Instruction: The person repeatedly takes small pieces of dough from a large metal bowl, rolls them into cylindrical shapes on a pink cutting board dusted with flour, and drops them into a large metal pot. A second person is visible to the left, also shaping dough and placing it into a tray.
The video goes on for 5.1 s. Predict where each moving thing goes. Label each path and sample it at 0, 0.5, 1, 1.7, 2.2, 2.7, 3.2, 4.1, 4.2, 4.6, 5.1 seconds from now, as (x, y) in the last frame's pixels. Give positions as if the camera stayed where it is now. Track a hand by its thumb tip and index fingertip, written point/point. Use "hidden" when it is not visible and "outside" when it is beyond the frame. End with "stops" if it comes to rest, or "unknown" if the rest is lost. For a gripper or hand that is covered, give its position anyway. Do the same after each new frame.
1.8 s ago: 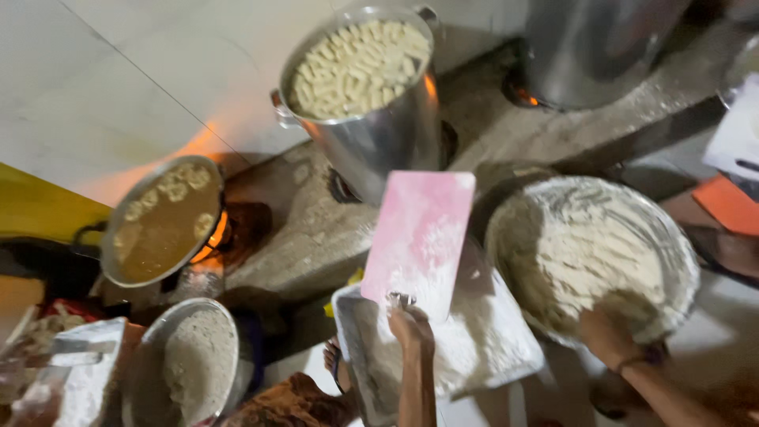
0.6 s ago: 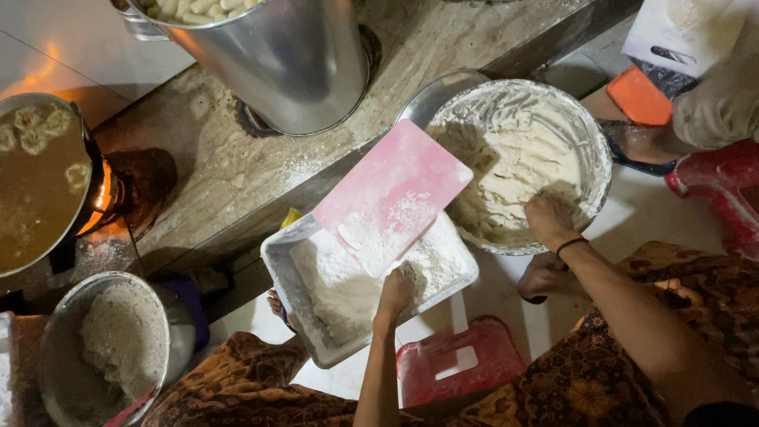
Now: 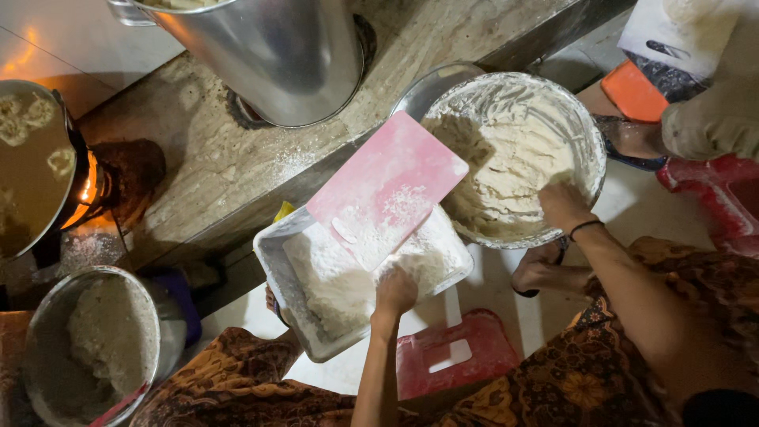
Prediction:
pink cutting board: (387, 190) (387, 190) (387, 190) (387, 190) (387, 190) (387, 190) (409, 194) (408, 204) (413, 208) (380, 200) (229, 58)
small piece of dough: hidden hidden hidden (446, 234) (397, 249) (441, 222) (435, 223) (423, 227) (427, 228) (409, 164) outside
left hand: (416, 284)/(396, 272) (416, 276)/(405, 274) (426, 280)/(423, 282) (436, 228)/(434, 236) (372, 245)/(386, 245) (353, 232)/(340, 234) (334, 258)/(344, 249) (320, 243)/(328, 232) (324, 244)/(334, 232) (338, 260)/(343, 249) (242, 127)/(237, 120)
right hand: (548, 216)/(550, 216) (510, 228)/(511, 216) (494, 247)/(511, 237) (533, 225)/(527, 195) (528, 231)/(525, 243) (441, 207)/(436, 210) (424, 228)/(416, 212) (427, 266)/(411, 217) (431, 257)/(414, 218) (438, 233)/(431, 186) (488, 212)/(477, 221)

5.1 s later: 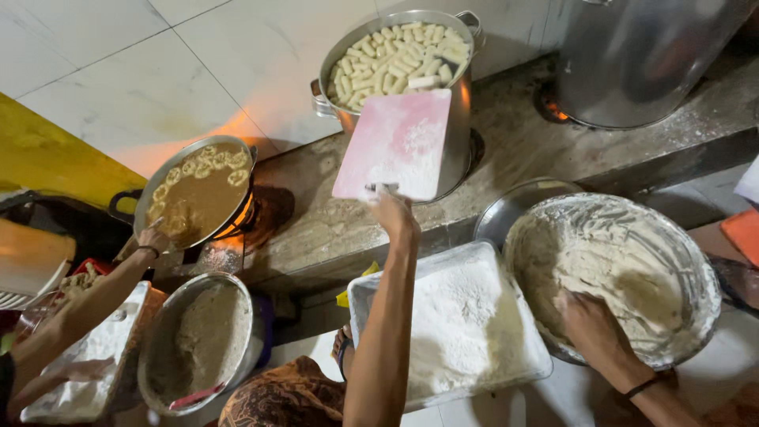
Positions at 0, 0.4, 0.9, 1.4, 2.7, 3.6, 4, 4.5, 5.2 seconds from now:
pink cutting board: (395, 145) (456, 267) (476, 272) (476, 272) (476, 272) (492, 280) (500, 279) (494, 287) (411, 188)
small piece of dough: hidden hidden hidden (541, 324) (537, 314) (515, 303) (505, 298) (515, 313) (447, 148)
left hand: (381, 192)/(380, 186) (407, 309)/(423, 302) (478, 360)/(475, 369) (535, 336)/(534, 328) (437, 322)/(430, 319) (414, 314)/(420, 307) (422, 315)/(427, 307) (405, 306)/(412, 300) (384, 251)/(377, 245)
right hand: (580, 320)/(566, 325) (613, 345)/(610, 352) (588, 359)/(592, 362) (599, 341)/(605, 319) (539, 295)/(531, 300) (503, 322)/(499, 293) (503, 343)/(501, 296) (517, 349)/(512, 299) (541, 307)/(539, 308)

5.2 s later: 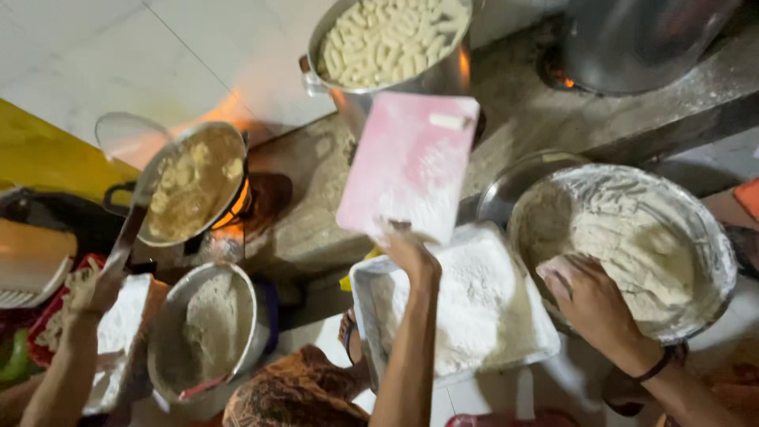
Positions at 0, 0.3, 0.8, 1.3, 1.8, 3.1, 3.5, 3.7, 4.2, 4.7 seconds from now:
pink cutting board: (409, 166) (391, 121) (469, 253) (468, 253) (468, 253) (471, 246) (515, 257) (511, 253) (509, 251) (492, 254)
small piece of dough: (446, 121) (414, 52) hidden hidden hidden hidden hidden hidden hidden hidden
small piece of dough: hidden hidden hidden hidden (551, 308) (519, 288) (516, 286) (514, 284) (509, 279) (505, 272)
left hand: (384, 233)/(377, 227) (377, 174)/(366, 166) (404, 287)/(413, 276) (486, 344)/(477, 344) (540, 300)/(547, 300) (421, 277)/(404, 276) (426, 296)/(437, 292) (426, 296)/(433, 288) (419, 289)/(426, 280) (396, 288)/(405, 278)
right hand: (548, 283)/(546, 284) (569, 287)/(567, 296) (607, 307)/(614, 315) (607, 330)/(608, 328) (611, 328)/(606, 296) (527, 279)/(521, 277) (503, 308)/(497, 303) (480, 322)/(478, 293) (496, 311)/(501, 272) (505, 319)/(509, 275)

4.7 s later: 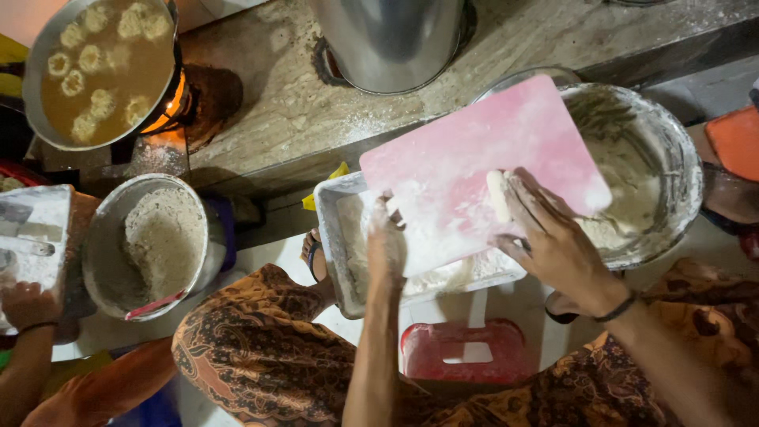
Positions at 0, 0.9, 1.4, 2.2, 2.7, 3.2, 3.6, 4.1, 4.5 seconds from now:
pink cutting board: (484, 176) (402, 75) (383, 60) (460, 173) stops
small piece of dough: (499, 196) (449, 27) outside hidden hidden hidden hidden hidden hidden
small piece of dough: hidden hidden hidden hidden hidden (545, 228) (521, 222) (477, 224) (501, 222)
left hand: (377, 209)/(386, 199) (382, 155)/(356, 142) (391, 157)/(345, 145) (453, 265)/(449, 270) (469, 282)/(464, 281) (520, 222)/(534, 227) (510, 213)/(514, 212) (467, 211)/(471, 222) (437, 221)/(435, 222)
right hand: (494, 246)/(506, 200) (543, 201)/(556, 221) (583, 247)/(578, 262) (584, 239)/(584, 248) (584, 253)/(590, 260) (609, 247)/(609, 223) (618, 241)/(612, 220) (597, 256)/(588, 271) (523, 203)/(513, 199)

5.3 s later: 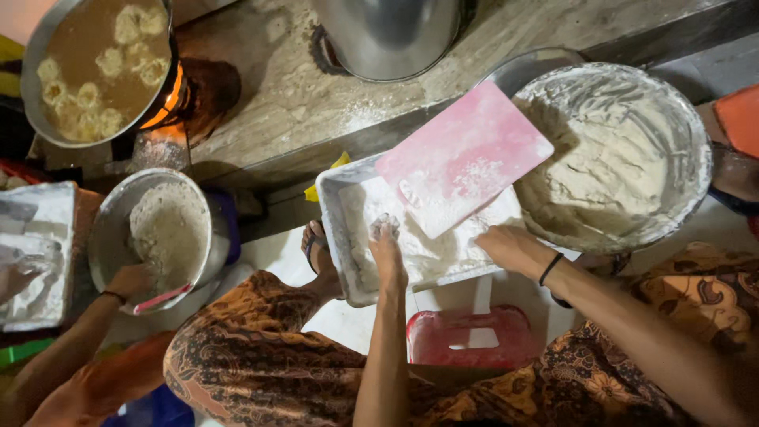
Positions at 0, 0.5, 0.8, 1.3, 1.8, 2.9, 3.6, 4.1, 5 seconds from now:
pink cutting board: (464, 159) (464, 159) (464, 159) (464, 159) (464, 159) (425, 121) (494, 179) (491, 178) (471, 188)
small piece of dough: (485, 233) (475, 247) (446, 233) (466, 225) (485, 218) (507, 217) (496, 209) (487, 201) (502, 219)
left hand: (386, 224)/(382, 220) (401, 236)/(404, 227) (432, 215)/(445, 219) (381, 229)/(390, 225) (375, 222)/(393, 222) (403, 214)/(402, 194) (408, 222)/(412, 215) (408, 224)/(396, 212) (367, 207)/(373, 191)
right hand: (483, 254)/(492, 261) (482, 262)/(485, 252) (456, 251)/(448, 231) (487, 247)/(487, 235) (481, 226)/(482, 219) (514, 198)/(513, 200) (475, 253)/(474, 247) (474, 242)/(474, 216) (496, 260)/(495, 187)

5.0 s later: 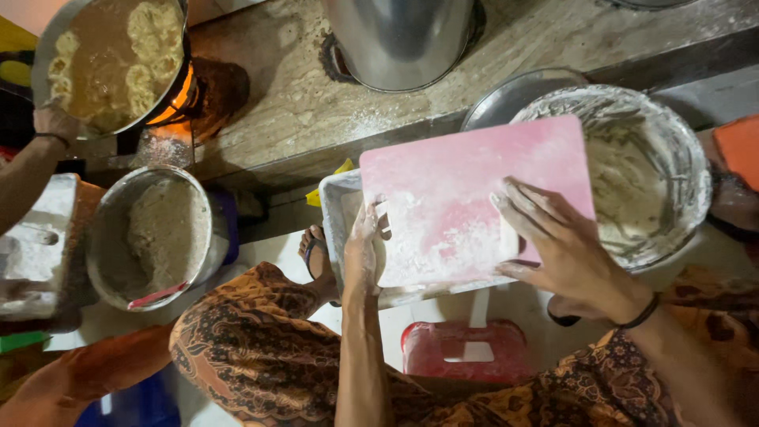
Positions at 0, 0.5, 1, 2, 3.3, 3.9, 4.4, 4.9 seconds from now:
pink cutting board: (477, 202) (512, 192) (483, 192) outside (466, 178) stops
small piece of dough: (508, 235) (512, 216) (517, 201) outside hidden hidden hidden hidden
small piece of dough: hidden hidden hidden hidden hidden (537, 236) (508, 229) (453, 232)
left hand: (372, 215)/(379, 200) (402, 214)/(404, 203) (375, 214)/(370, 202) (374, 76)/(352, 68) (455, 271)/(446, 269) (525, 236)/(541, 229) (488, 220)/(504, 219) (426, 220)/(444, 227)
right hand: (499, 276)/(502, 203) (483, 269)/(509, 211) (506, 255)/(525, 202) (546, 216)/(551, 228) (565, 251)/(566, 260) (595, 258)/(596, 231) (617, 260)/(608, 232) (524, 262)/(525, 257)

